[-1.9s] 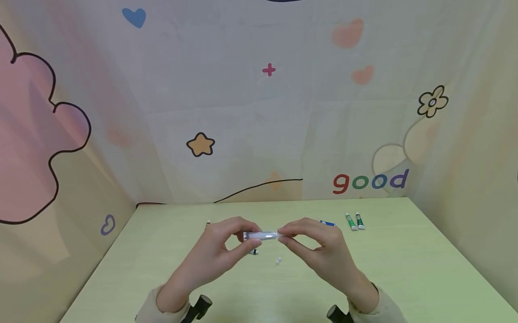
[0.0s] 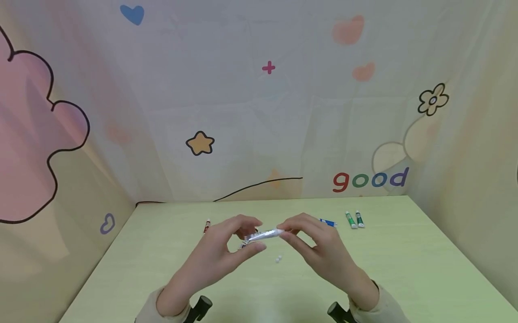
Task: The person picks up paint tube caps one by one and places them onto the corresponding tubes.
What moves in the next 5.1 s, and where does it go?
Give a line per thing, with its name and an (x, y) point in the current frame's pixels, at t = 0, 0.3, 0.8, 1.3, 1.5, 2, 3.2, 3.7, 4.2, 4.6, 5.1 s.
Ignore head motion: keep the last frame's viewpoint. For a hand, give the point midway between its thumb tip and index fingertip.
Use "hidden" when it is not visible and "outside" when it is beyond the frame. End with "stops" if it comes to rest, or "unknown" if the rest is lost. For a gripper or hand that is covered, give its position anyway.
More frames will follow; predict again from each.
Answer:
white paint tube: (263, 236) (263, 236) (264, 238) (265, 238) (263, 240) (266, 242) (230, 208) (211, 203) (198, 201) (184, 202) (178, 208)
small white tube cap: (280, 231) (281, 234) (282, 235) (282, 233) (279, 234) (280, 235) (243, 197) (226, 195) (210, 192) (195, 193) (185, 202)
left hand: (266, 232) (265, 235) (268, 238) (269, 239) (269, 240) (271, 243) (236, 210) (220, 204) (207, 202) (196, 203) (187, 208)
right hand: (280, 229) (281, 231) (282, 232) (282, 231) (282, 232) (282, 232) (304, 207) (327, 197) (336, 194) stops

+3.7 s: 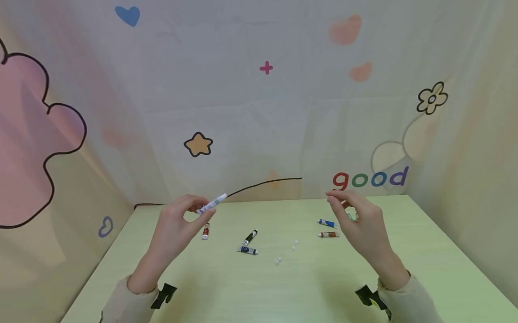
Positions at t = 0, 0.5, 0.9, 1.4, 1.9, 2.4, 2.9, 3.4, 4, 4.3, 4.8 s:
white paint tube: (210, 205) (197, 203) (183, 204) (176, 210) (181, 218) (185, 223) (187, 227) (190, 228) (192, 228) stops
small white tube cap: (224, 196) (208, 194) (193, 195) (183, 204) (184, 213) (188, 220) (190, 223) (192, 226) (194, 224) stops
left hand: (218, 206) (205, 204) (194, 205) (186, 210) (188, 218) (192, 223) (194, 225) (196, 229) (198, 230) stops
right hand: (326, 198) (335, 195) (337, 197) (336, 197) (331, 201) (324, 209) (324, 221) (328, 229) stops

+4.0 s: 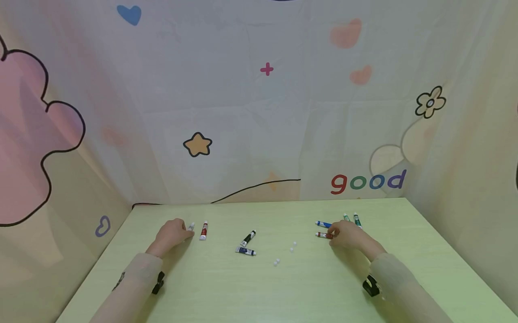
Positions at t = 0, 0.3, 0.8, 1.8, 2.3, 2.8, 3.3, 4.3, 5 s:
reddish-brown paint tube: (325, 235) (325, 235) (324, 235) (331, 238) (335, 239) (337, 238) (339, 236) (329, 214) (322, 227)
small white tube cap: (295, 243) (295, 243) (295, 243) (295, 243) (295, 243) (295, 243) (291, 232) (284, 205) (259, 225)
left hand: (196, 230) (197, 230) (200, 230) (240, 213) (277, 224) (294, 233) (296, 239) (285, 205) (262, 223)
right hand: (326, 234) (326, 234) (326, 234) (332, 237) (335, 239) (337, 238) (338, 236) (327, 214) (320, 227)

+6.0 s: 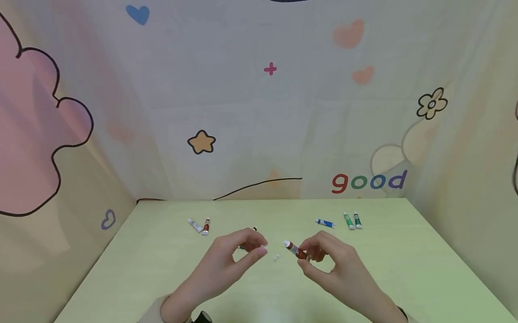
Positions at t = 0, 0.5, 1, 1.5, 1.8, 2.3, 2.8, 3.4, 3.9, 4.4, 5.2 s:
reddish-brown paint tube: (297, 251) (290, 260) (284, 268) (284, 270) (283, 270) (281, 275) stops
small white tube cap: (265, 247) (270, 256) (270, 262) (270, 264) (270, 264) (268, 268) stops
left hand: (269, 244) (274, 252) (273, 256) (275, 259) (274, 260) (274, 265) (274, 262) (270, 267) stops
right hand: (299, 251) (293, 260) (287, 266) (286, 268) (286, 269) (285, 271) (286, 271) (285, 271) stops

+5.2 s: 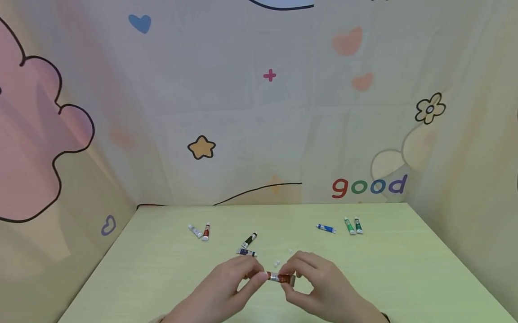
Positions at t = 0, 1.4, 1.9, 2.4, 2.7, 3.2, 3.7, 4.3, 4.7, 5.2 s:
reddish-brown paint tube: (280, 278) (277, 278) (275, 270) (276, 273) (275, 273) (276, 275) (274, 271) (274, 276) (273, 272) (275, 262)
small white tube cap: (265, 275) (263, 273) (260, 266) (260, 269) (260, 270) (260, 273) (259, 268) (260, 263) (261, 260) (262, 256)
left hand: (268, 271) (266, 272) (263, 266) (265, 268) (261, 269) (264, 270) (261, 266) (264, 270) (263, 265) (260, 255)
right hand: (283, 273) (279, 274) (278, 267) (279, 270) (277, 269) (278, 270) (275, 268) (273, 272) (272, 269) (277, 259)

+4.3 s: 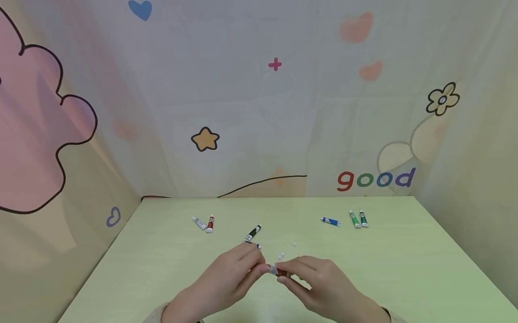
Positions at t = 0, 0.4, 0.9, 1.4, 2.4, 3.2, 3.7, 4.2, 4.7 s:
reddish-brown paint tube: (279, 271) (278, 267) (280, 257) (317, 223) (382, 192) (377, 208) (376, 214) stops
small white tube cap: (265, 258) (266, 255) (267, 251) (304, 212) (378, 182) (372, 201) (373, 209) (373, 213) (373, 213)
left hand: (269, 264) (268, 260) (265, 250) (255, 242) (251, 243) (253, 249) (253, 253) (252, 252) (253, 245)
right hand: (278, 267) (277, 264) (282, 254) (314, 222) (375, 192) (372, 207) (372, 215) (373, 221) (373, 221)

